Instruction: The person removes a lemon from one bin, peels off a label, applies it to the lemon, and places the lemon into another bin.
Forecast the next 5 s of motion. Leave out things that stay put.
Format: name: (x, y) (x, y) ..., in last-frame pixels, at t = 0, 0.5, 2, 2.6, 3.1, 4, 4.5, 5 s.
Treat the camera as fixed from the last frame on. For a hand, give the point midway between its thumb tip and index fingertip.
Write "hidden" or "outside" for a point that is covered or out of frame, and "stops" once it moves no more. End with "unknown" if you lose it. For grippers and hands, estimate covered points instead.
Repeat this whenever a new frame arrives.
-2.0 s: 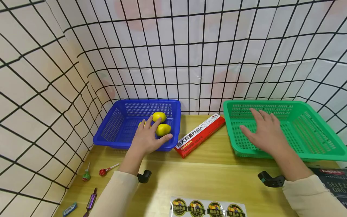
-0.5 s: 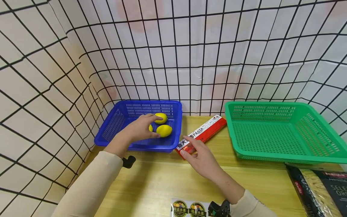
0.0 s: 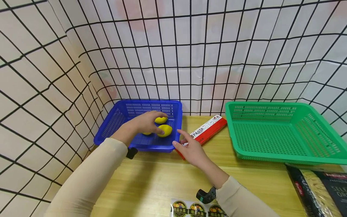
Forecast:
yellow lemon: (165, 130) (165, 130) (165, 130) (165, 130) (163, 126) (156, 122) (157, 132) (166, 147)
left hand: (168, 124) (170, 124) (170, 130) (169, 131) (168, 126) (160, 121) (162, 131) (171, 146)
right hand: (177, 136) (176, 137) (176, 137) (176, 137) (176, 137) (176, 136) (183, 139) (190, 167)

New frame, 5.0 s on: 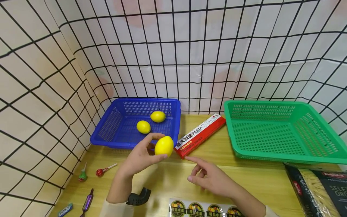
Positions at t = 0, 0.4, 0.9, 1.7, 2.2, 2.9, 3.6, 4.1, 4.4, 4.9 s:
yellow lemon: (164, 147) (174, 163) (191, 170) (201, 169) stops
round black and gold fruit label: (234, 213) (234, 213) (234, 213) (234, 213) (234, 213) (234, 213) (222, 200) (218, 193) (215, 192) (215, 192)
white sheet of round labels: (205, 210) (205, 210) (205, 210) (205, 210) (205, 210) (205, 210) (195, 204) (194, 202) stops
left hand: (169, 146) (180, 162) (197, 167) (206, 165) (205, 162) (204, 162) (194, 192) (195, 197) (193, 195) (193, 195)
right hand: (188, 167) (207, 180) (228, 175) (233, 195) (229, 194) (227, 194) (222, 189) (218, 189) (214, 193) (212, 191)

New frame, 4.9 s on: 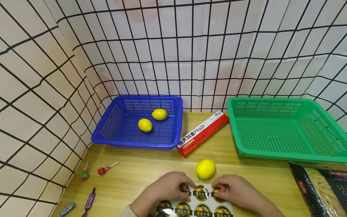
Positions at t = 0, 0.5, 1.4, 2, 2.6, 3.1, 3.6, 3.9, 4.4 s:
round black and gold fruit label: (219, 193) (219, 194) (208, 185) (204, 178) (205, 183) (206, 170) (208, 166) stops
left hand: (196, 194) (196, 194) (197, 193) (202, 189) (200, 186) (201, 167) (204, 160) stops
right hand: (214, 191) (216, 187) (216, 184) (214, 181) (213, 181) (214, 176) (215, 172) stops

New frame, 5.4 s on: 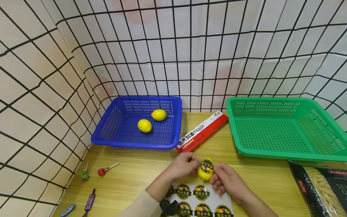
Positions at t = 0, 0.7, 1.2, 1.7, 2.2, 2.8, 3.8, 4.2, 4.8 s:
yellow lemon: (205, 170) (206, 169) (207, 169) (209, 165) (209, 160) (209, 160) (201, 155) (203, 156) (209, 161)
round black and gold fruit label: (207, 166) (207, 167) (207, 168) (209, 166) (210, 163) (209, 163) (202, 157) (204, 159) (209, 166)
left hand: (202, 164) (202, 166) (205, 164) (208, 161) (208, 160) (209, 162) (203, 156) (205, 154) (207, 161)
right hand: (214, 168) (214, 167) (216, 168) (218, 164) (208, 153) (209, 155) (214, 149) (212, 148) (210, 152)

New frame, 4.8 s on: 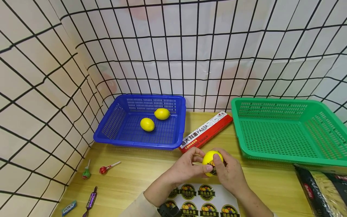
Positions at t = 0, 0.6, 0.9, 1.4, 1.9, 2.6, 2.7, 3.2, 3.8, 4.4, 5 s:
yellow lemon: (213, 163) (210, 166) (213, 166) (215, 161) (214, 161) (212, 160) (212, 160) (208, 157) (212, 156) (218, 148) (241, 141)
round black and gold fruit label: (213, 168) (212, 171) (213, 168) (218, 163) (218, 164) (216, 163) (215, 163) (210, 157) (213, 156) (218, 147) (239, 140)
left hand: (211, 162) (211, 162) (212, 159) (214, 159) (215, 160) (212, 157) (212, 157) (207, 152) (209, 154) (214, 147) (236, 140)
right hand: (214, 153) (215, 153) (220, 152) (216, 151) (220, 150) (223, 150) (224, 150) (232, 156) (276, 159) (300, 155) (298, 154)

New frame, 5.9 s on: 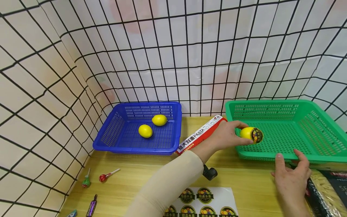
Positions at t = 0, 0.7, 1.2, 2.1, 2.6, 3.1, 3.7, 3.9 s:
yellow lemon: (251, 135) (246, 138) (242, 122) stops
round black and gold fruit label: (257, 136) (253, 140) (250, 135) (244, 125) stops
left hand: (252, 134) (251, 138) (251, 140) (213, 146) (170, 125) (156, 120) (150, 120) (150, 121)
right hand: (290, 151) (290, 151) (290, 151) (234, 159) (200, 163) (184, 147) (175, 138) (173, 139)

